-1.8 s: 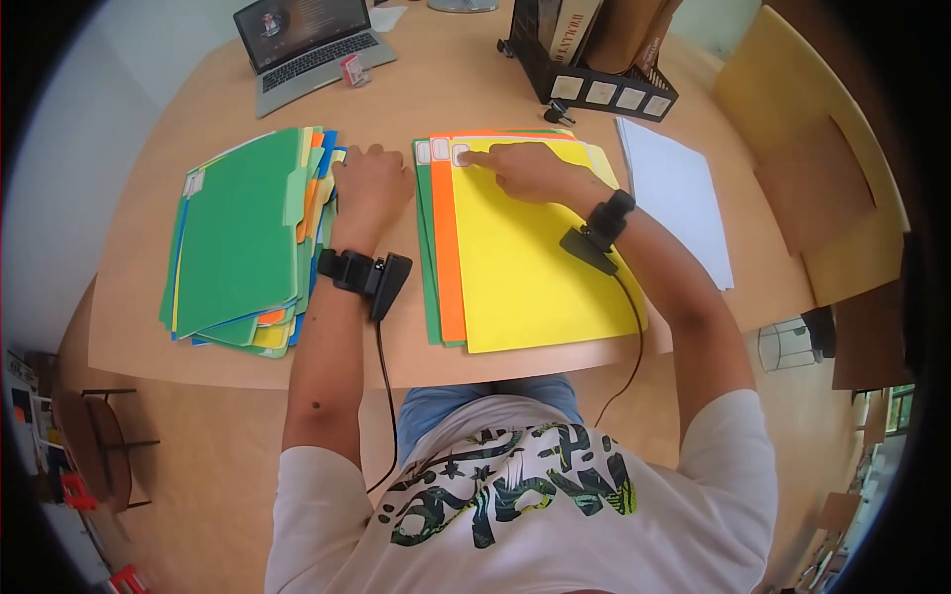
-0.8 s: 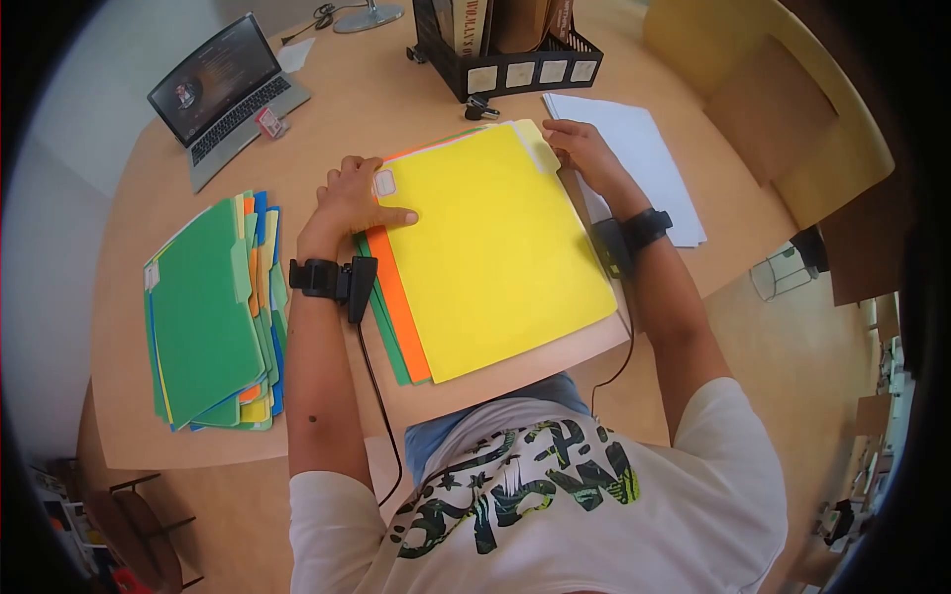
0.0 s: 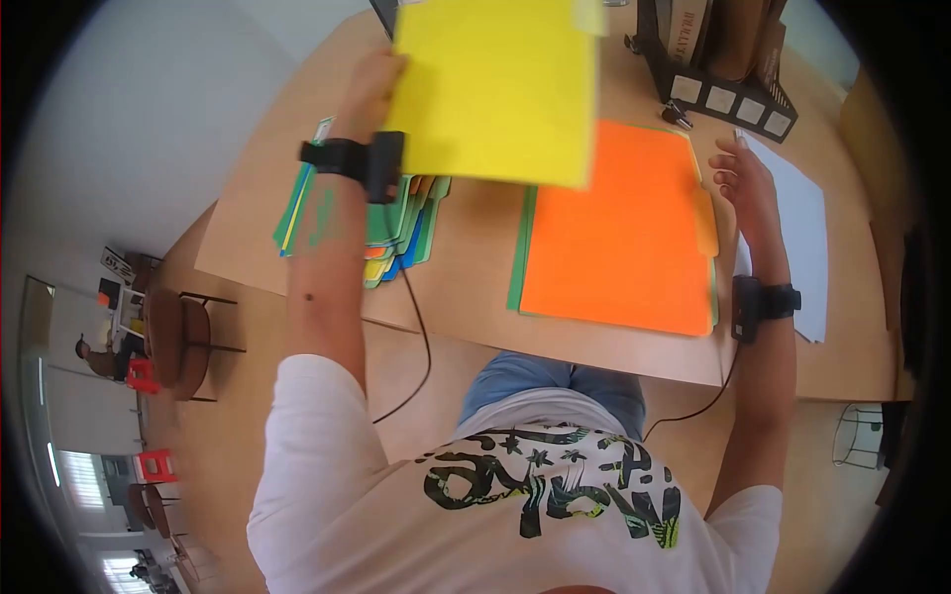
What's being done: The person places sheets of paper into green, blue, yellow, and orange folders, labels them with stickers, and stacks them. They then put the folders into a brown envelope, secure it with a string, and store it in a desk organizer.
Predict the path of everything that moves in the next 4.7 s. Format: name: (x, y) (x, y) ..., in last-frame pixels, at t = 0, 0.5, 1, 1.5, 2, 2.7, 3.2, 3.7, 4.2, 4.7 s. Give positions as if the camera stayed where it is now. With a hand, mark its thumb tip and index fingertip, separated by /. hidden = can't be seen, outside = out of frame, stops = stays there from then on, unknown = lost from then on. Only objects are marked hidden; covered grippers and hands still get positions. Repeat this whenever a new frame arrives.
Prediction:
yellow folder: (498, 82) (350, 182) stops
orange folder: (617, 230) (617, 230) (628, 231) (634, 239) (633, 230) (559, 223) (552, 231) (551, 231) (550, 232) (562, 230)
white paper sheets: (795, 230) (795, 230) (795, 230) (795, 230) (795, 230) (795, 230) (772, 230) (774, 231) (785, 220) (773, 192)
left hand: (410, 59)/(422, 56) (296, 183)/(293, 180) (597, 164)/(579, 107) (602, 170)/(584, 117) (597, 143)/(580, 113) (517, 90)/(521, 102) (521, 90)/(526, 101) (519, 88)/(525, 97) (518, 90)/(525, 99) (513, 97)/(521, 105)
right hand: (737, 140)/(716, 144) (707, 158)/(696, 170) (701, 171)/(689, 177) (715, 168)/(705, 162) (727, 151)/(702, 144) (813, 252)/(837, 259) (814, 255)/(826, 254) (816, 256)/(828, 258) (833, 247)/(837, 245) (784, 202)/(780, 197)

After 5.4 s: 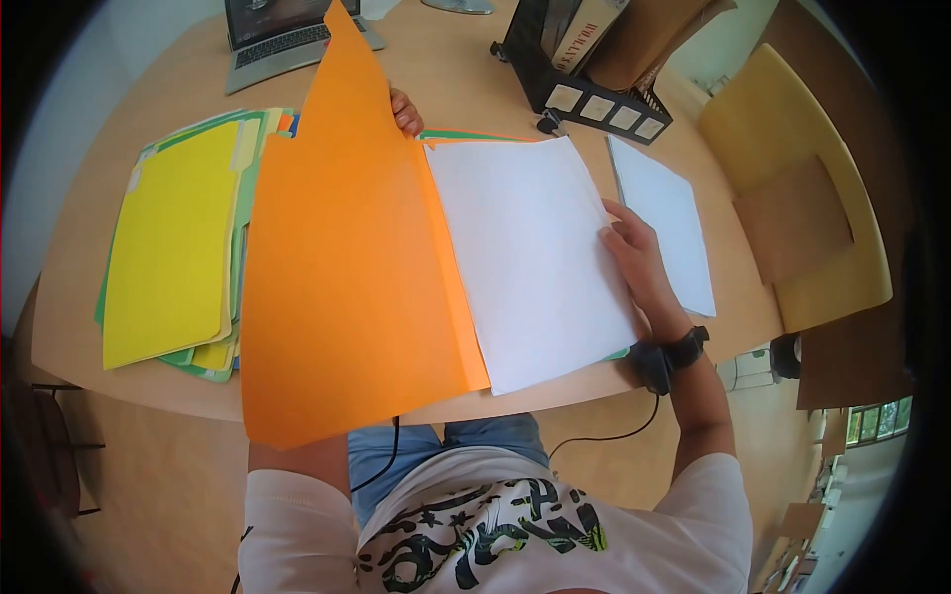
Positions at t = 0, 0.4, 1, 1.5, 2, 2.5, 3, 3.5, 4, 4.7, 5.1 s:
orange folder: (394, 275) (393, 275) (392, 273) (388, 276) (388, 270) (383, 278) (375, 284) (547, 230) (519, 265) (515, 280) (515, 280)
white paper sheets: (532, 260) (534, 265) (527, 263) (536, 387) stops
small black stapler: (551, 123) (551, 123) (551, 123) (551, 123) (550, 116) (464, 128) (449, 132) (509, 132) (556, 135) stops
white roll of label stickers: (340, 181) (340, 181) (340, 181) (340, 181) (340, 181) (340, 181) (340, 181) (340, 181) (340, 181) (422, 166) (420, 164)
left hand: (376, 100)/(393, 108) (374, 96)/(385, 108) (375, 88)/(387, 107) (376, 84)/(389, 105) (375, 88)/(385, 108) (378, 81)/(386, 109) (370, 85)/(382, 100) (436, 107)/(438, 105) (450, 146)/(456, 126) (434, 183)/(426, 148) (428, 163)/(416, 144)
right hand: (604, 232)/(598, 206) (605, 236)/(598, 209) (596, 231)/(589, 207) (622, 218)/(634, 197) (543, 126)/(557, 123) (471, 135)/(470, 128) (456, 135)/(448, 135) (562, 143)/(566, 129) (588, 211)/(590, 168) (457, 185)/(453, 141) (427, 188)/(421, 159)

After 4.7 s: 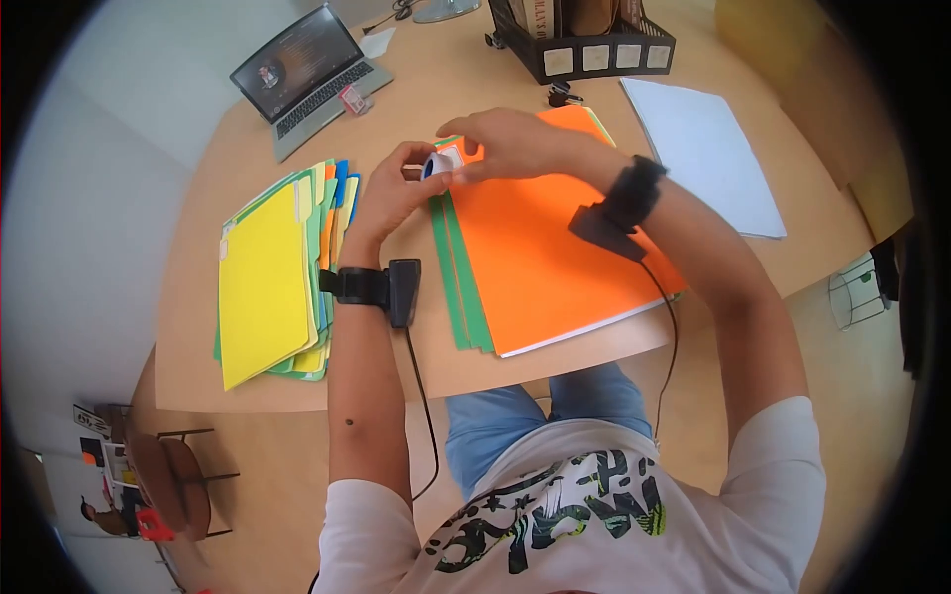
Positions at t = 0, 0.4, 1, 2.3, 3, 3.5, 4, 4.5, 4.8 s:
orange folder: (550, 245) (550, 245) (550, 245) (563, 211) (540, 152) (277, 173) (272, 273) (288, 259) (296, 229)
white paper sheets: (580, 330) (580, 330) (580, 330) (594, 334) (556, 277) (300, 267) hidden hidden hidden
white roll of label stickers: (437, 168) (433, 167) (368, 186) hidden (375, 181) stops
left hand: (447, 179)/(435, 152) (437, 164)/(428, 152) (440, 179)/(419, 138) (422, 133)/(405, 121) (422, 137)/(434, 133) (212, 186)/(224, 179) (221, 280)/(224, 282) (239, 263)/(239, 272) (329, 120)/(316, 103)
right hand: (460, 175)/(449, 139) (444, 185)/(431, 163) (469, 178)/(448, 169) (637, 129)/(629, 124) (613, 132)/(595, 131) (614, 122)/(598, 150) (609, 135)/(597, 155) (607, 145)/(595, 158) (608, 146)/(596, 152)

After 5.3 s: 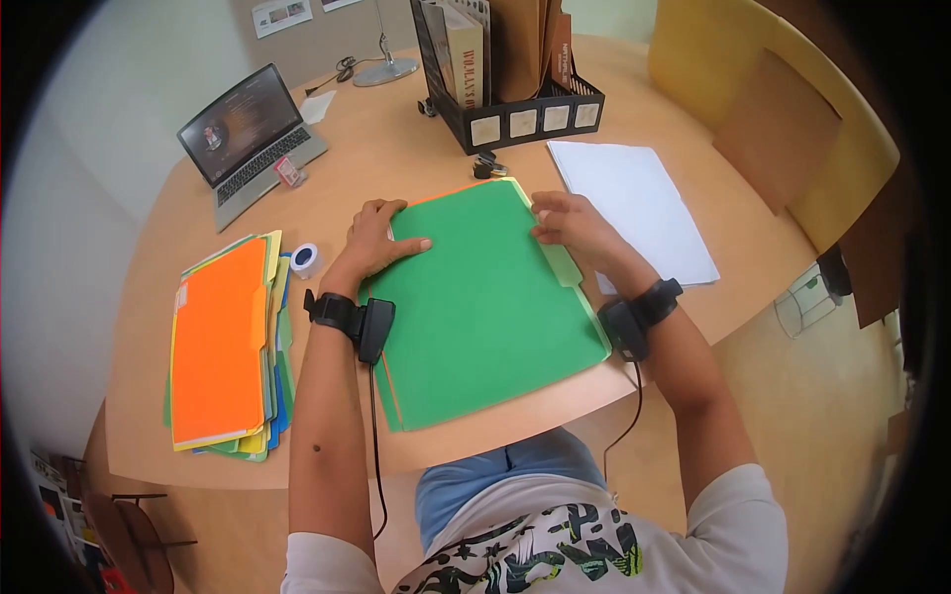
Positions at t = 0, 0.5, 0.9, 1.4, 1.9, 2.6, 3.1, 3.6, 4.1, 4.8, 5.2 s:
green folder: (487, 300) (488, 302) (476, 298) (468, 291) (393, 332) (395, 335) (395, 333) (392, 337) (391, 344) (387, 347) (356, 350)
white paper sheets: (635, 205) (635, 205) (635, 205) (635, 205) (635, 205) (630, 218) (628, 217) (629, 221) (623, 215) (497, 267) (465, 302)
left hand: (426, 248)/(400, 204) (427, 247)/(402, 205) (426, 245)/(406, 198) (363, 199)/(373, 195) (312, 217)/(329, 206) (318, 208)/(336, 204) (321, 208)/(336, 204) (321, 199)/(332, 203) stops
right hand: (541, 214)/(529, 202) (538, 211)/(530, 200) (520, 209)/(510, 219) (595, 188)/(592, 162) (619, 294)/(619, 260) (619, 286)/(619, 272) (612, 289)/(616, 275) (602, 290)/(615, 267) (614, 270)/(618, 266) (481, 371)/(486, 356) (436, 413)/(441, 405)

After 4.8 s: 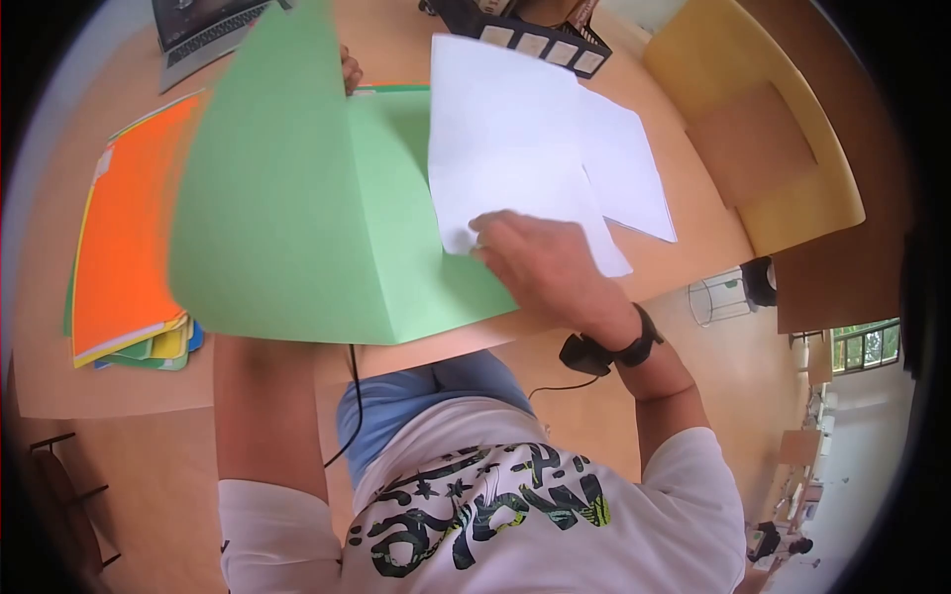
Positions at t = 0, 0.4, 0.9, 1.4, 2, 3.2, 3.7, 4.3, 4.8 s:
green folder: (357, 223) (319, 225) (314, 220) (308, 211) (306, 220) (310, 226) (302, 221) (486, 165) (471, 208)
white paper sheets: (508, 156) (460, 184) (465, 200) (484, 349) stops
small black stapler: (487, 72) (487, 72) (487, 72) (487, 72) (486, 43) (414, 83) (453, 70) stops
left hand: (322, 52)/(325, 57) (317, 56)/(324, 64) (308, 50)/(320, 63) (309, 61)/(314, 71) (320, 41)/(322, 68) (334, 22)/(337, 57) (331, 36)/(330, 67) (368, 46)/(369, 78) (398, 97)/(391, 91)
right hand: (482, 258)/(490, 241) (416, 304)/(428, 292) (411, 337)/(420, 309) (525, 60)/(531, 55) (484, 50)/(482, 53) (423, 85)/(404, 70) (453, 74)/(461, 55) outside/(483, 9) (511, 154)/(527, 107)

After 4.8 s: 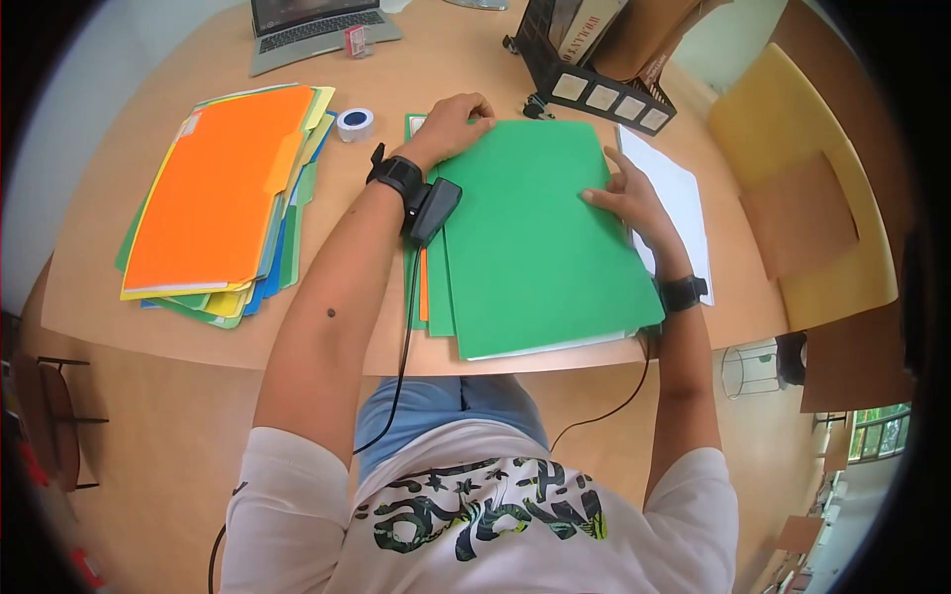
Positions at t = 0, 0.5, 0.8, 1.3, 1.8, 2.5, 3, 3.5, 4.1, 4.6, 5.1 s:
green folder: (542, 238) (537, 248) (527, 250) (518, 252) (518, 252) (518, 252) (518, 252) (518, 252) (529, 256) (538, 218) (581, 149)
white roll of label stickers: (355, 125) (355, 125) (355, 125) (395, 115) (440, 108) (382, 116) (372, 119) (372, 119) (372, 119) hidden hidden
left hand: (492, 124)/(486, 117) (484, 137)/(483, 124) (481, 141)/(476, 129) (398, 115)/(402, 97) (442, 117)/(439, 97) (383, 121)/(375, 93) (449, 177)/(432, 127) (458, 175)/(425, 130) (454, 172)/(435, 131) (419, 71)/(413, 66) (461, 79)/(466, 76)
right hand: (585, 195)/(604, 155) (578, 217)/(589, 178) (612, 328)/(597, 251) (615, 308)/(606, 263) (451, 145)/(460, 107) (474, 163)/(441, 157) (474, 167)/(442, 161) (523, 180)/(508, 160) (621, 169)/(604, 170) (621, 187)/(604, 181) (638, 164)/(626, 151)

